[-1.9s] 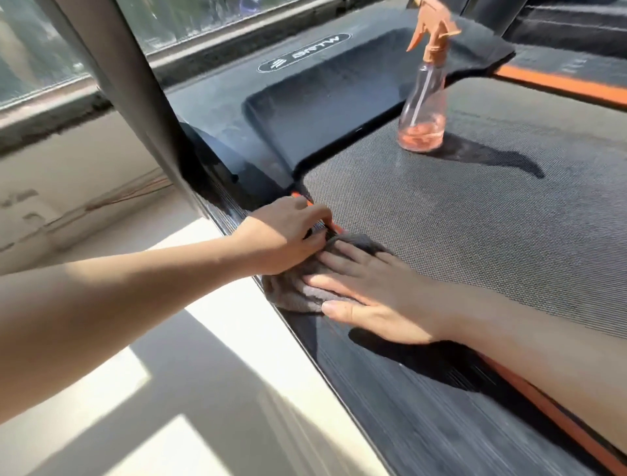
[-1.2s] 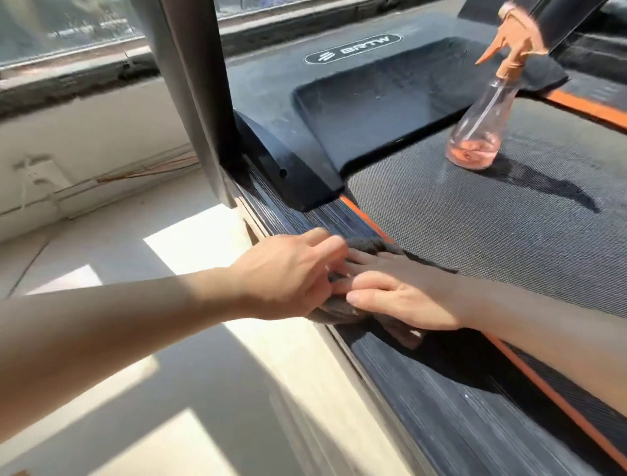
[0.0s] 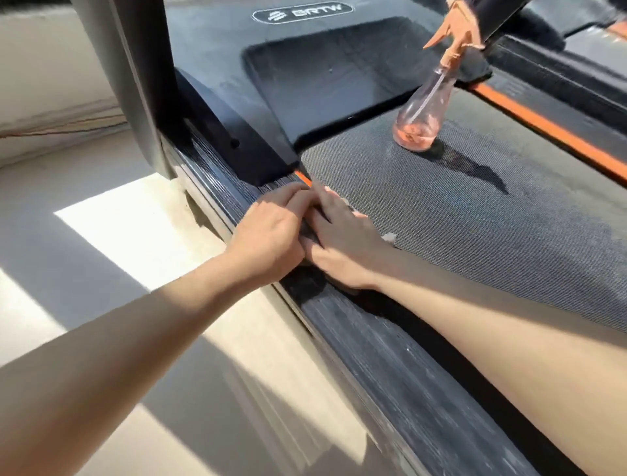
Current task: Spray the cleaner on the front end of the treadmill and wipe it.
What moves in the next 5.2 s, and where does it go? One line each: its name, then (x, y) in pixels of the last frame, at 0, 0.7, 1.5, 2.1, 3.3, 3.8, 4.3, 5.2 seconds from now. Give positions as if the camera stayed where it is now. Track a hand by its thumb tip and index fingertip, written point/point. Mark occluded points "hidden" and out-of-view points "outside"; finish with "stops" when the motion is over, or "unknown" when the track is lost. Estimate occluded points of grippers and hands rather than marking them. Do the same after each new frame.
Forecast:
gray cleaning cloth: (328, 245) (416, 362) (265, 170) (271, 137) (238, 61) (290, 29) (220, 32) (228, 29)
left hand: (301, 228)/(316, 201) (363, 350)/(394, 305) (260, 187)/(266, 159) (260, 114)/(248, 111) (224, 82)/(200, 49) (275, 34)/(264, 16) (220, 52)/(202, 52) (213, 28)/(199, 27)
right hand: (298, 237)/(299, 202) (406, 374)/(374, 304) (271, 169)/(283, 131) (271, 131)/(284, 103) (223, 59)/(219, 52) (278, 23)/(291, 19) (213, 38)/(207, 29) (226, 16)/(222, 21)

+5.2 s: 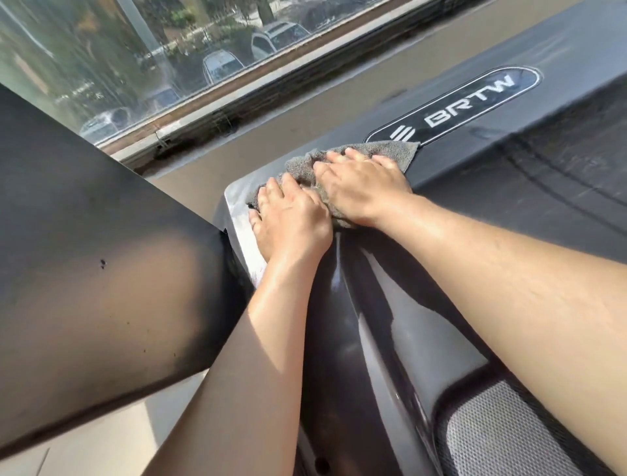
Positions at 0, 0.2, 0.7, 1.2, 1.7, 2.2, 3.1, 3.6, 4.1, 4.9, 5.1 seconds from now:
gray cleaning cloth: (323, 177) (280, 179) (373, 133) (447, 231) (523, 334) (526, 350) (593, 416) (599, 414) (601, 419) outside (586, 353)
left hand: (302, 191)/(288, 182) (271, 208)/(247, 197) (357, 155)/(346, 139) (430, 261)/(420, 210) (508, 366)/(505, 294) (482, 368)/(507, 303) (537, 445)/(583, 379) (530, 440)/(588, 374) (533, 438)/(599, 375) outside outside
right hand: (319, 168)/(319, 159) (277, 188)/(269, 171) (372, 135)/(381, 114) (437, 263)/(458, 218) (525, 361)/(535, 299) outside outside outside outside (615, 294)/outside outside

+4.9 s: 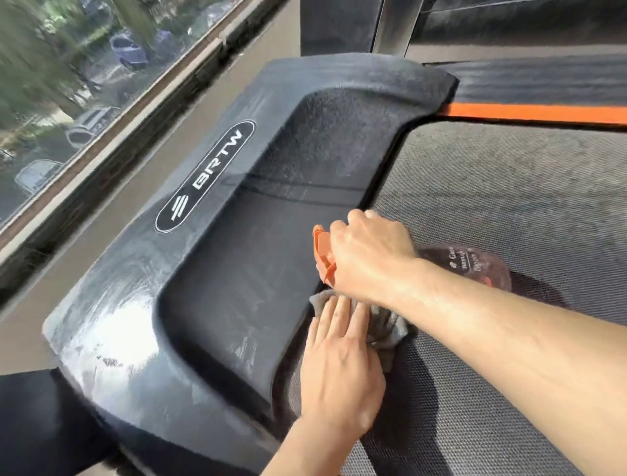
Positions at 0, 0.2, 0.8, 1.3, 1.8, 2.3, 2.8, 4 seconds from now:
gray cleaning cloth: (367, 324) (338, 289) (291, 241) (283, 201) (296, 190) (299, 199) (296, 189) (262, 156)
clear orange spray bottle: (426, 267) (420, 260) (391, 229) (400, 222) (399, 191) (418, 179) (410, 178) (389, 164)
left hand: (363, 345)/(369, 302) (409, 312)/(388, 266) (265, 249)/(266, 215) (334, 201)/(331, 171) (343, 186)/(337, 159) (346, 201)/(338, 177) (345, 193)/(338, 167) (311, 165)/(297, 139)
right hand: (315, 253)/(335, 227) (308, 230)/(328, 218) (296, 182)/(317, 186) (312, 159)/(332, 170) (312, 138)/(333, 148) (329, 148)/(354, 147) (328, 130)/(354, 138) (312, 116)/(331, 126)

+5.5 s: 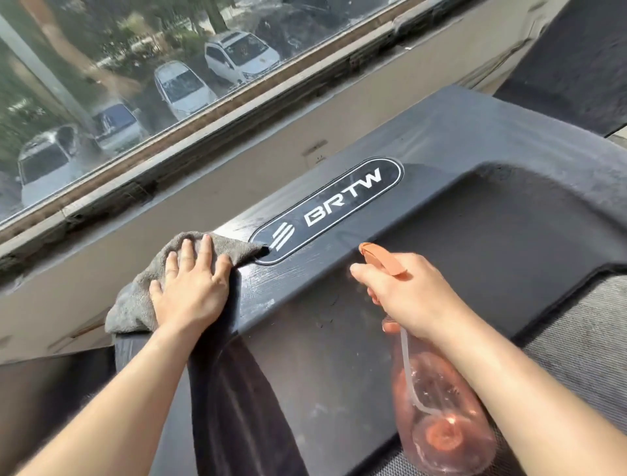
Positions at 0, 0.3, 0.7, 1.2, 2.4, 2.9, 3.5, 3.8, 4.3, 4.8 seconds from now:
gray cleaning cloth: (176, 280) (298, 202) (352, 221) (386, 177) (429, 129) (469, 131) (529, 186) (573, 197) (485, 138) outside
clear orange spray bottle: (429, 373) (437, 343) (447, 309) (503, 284) (586, 238) (575, 226) outside outside outside outside
left hand: (224, 255)/(205, 235) (341, 196)/(331, 172) (401, 237)/(406, 196) (439, 171)/(415, 143) (485, 120)/(471, 99) (538, 123)/(533, 98) (623, 198)/outside outside (545, 132)/(523, 105) outside
right hand: (355, 265)/(370, 289) (390, 235)/(394, 257) (427, 202)/(429, 216) (529, 184)/(515, 197) (579, 126)/(565, 154) (590, 119)/(566, 140) outside outside outside outside

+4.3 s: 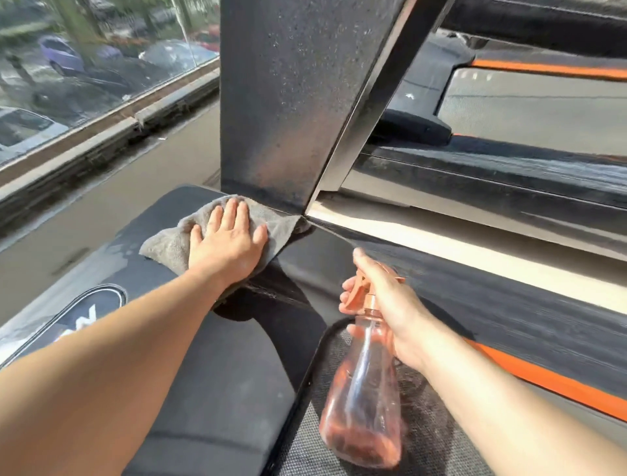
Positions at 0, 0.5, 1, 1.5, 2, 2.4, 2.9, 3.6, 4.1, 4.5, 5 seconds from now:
gray cleaning cloth: (218, 238) (338, 270) (265, 271) (252, 386) (196, 400) outside (90, 413) (79, 336) outside (12, 368) (8, 369)
clear orange spray bottle: (365, 373) (433, 391) (445, 431) outside outside outside outside (174, 431) (164, 341) (169, 325) (163, 326)
left hand: (260, 225)/(242, 201) (409, 290)/(410, 256) (305, 272)/(293, 233) (296, 438)/(293, 379) (212, 440)/(217, 381) outside/(197, 454) (119, 438)/(110, 371) (112, 333)/(114, 291) outside/(31, 336) (29, 370)/(56, 307) (19, 376)/(53, 314)
right hand: (351, 247)/(342, 282) (419, 255)/(403, 286) (431, 286)/(402, 317) (386, 320)/(365, 347) (319, 353)/(309, 389) (240, 360)/(229, 391) (208, 358)/(201, 406) (136, 283)/(134, 313) (108, 235)/(117, 264) (102, 228)/(114, 261) (107, 234)/(117, 262)

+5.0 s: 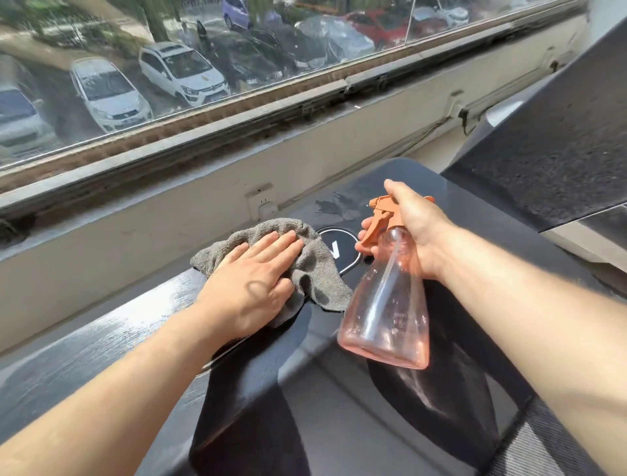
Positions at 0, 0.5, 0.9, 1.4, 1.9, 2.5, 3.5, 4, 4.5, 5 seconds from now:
gray cleaning cloth: (272, 265) (317, 222) (180, 335) (3, 440) (124, 321) (344, 215) (511, 290) (462, 369) outside outside
clear orange spray bottle: (390, 285) (403, 294) (355, 396) outside (253, 451) (420, 308) outside outside outside outside
left hand: (287, 276)/(304, 233) (354, 229)/(350, 200) (212, 336)/(194, 293) (61, 411)/(18, 378) (165, 300)/(158, 269) (386, 217)/(376, 195) (564, 330)/(572, 281) (505, 414)/(498, 367) outside outside
right hand: (379, 182)/(366, 209) (381, 183)/(369, 207) (300, 243)/(289, 284) (157, 340)/(150, 408) (208, 281)/(201, 338) (436, 195)/(413, 219) outside/(613, 342) outside/(612, 434) (604, 395)/(546, 403) outside

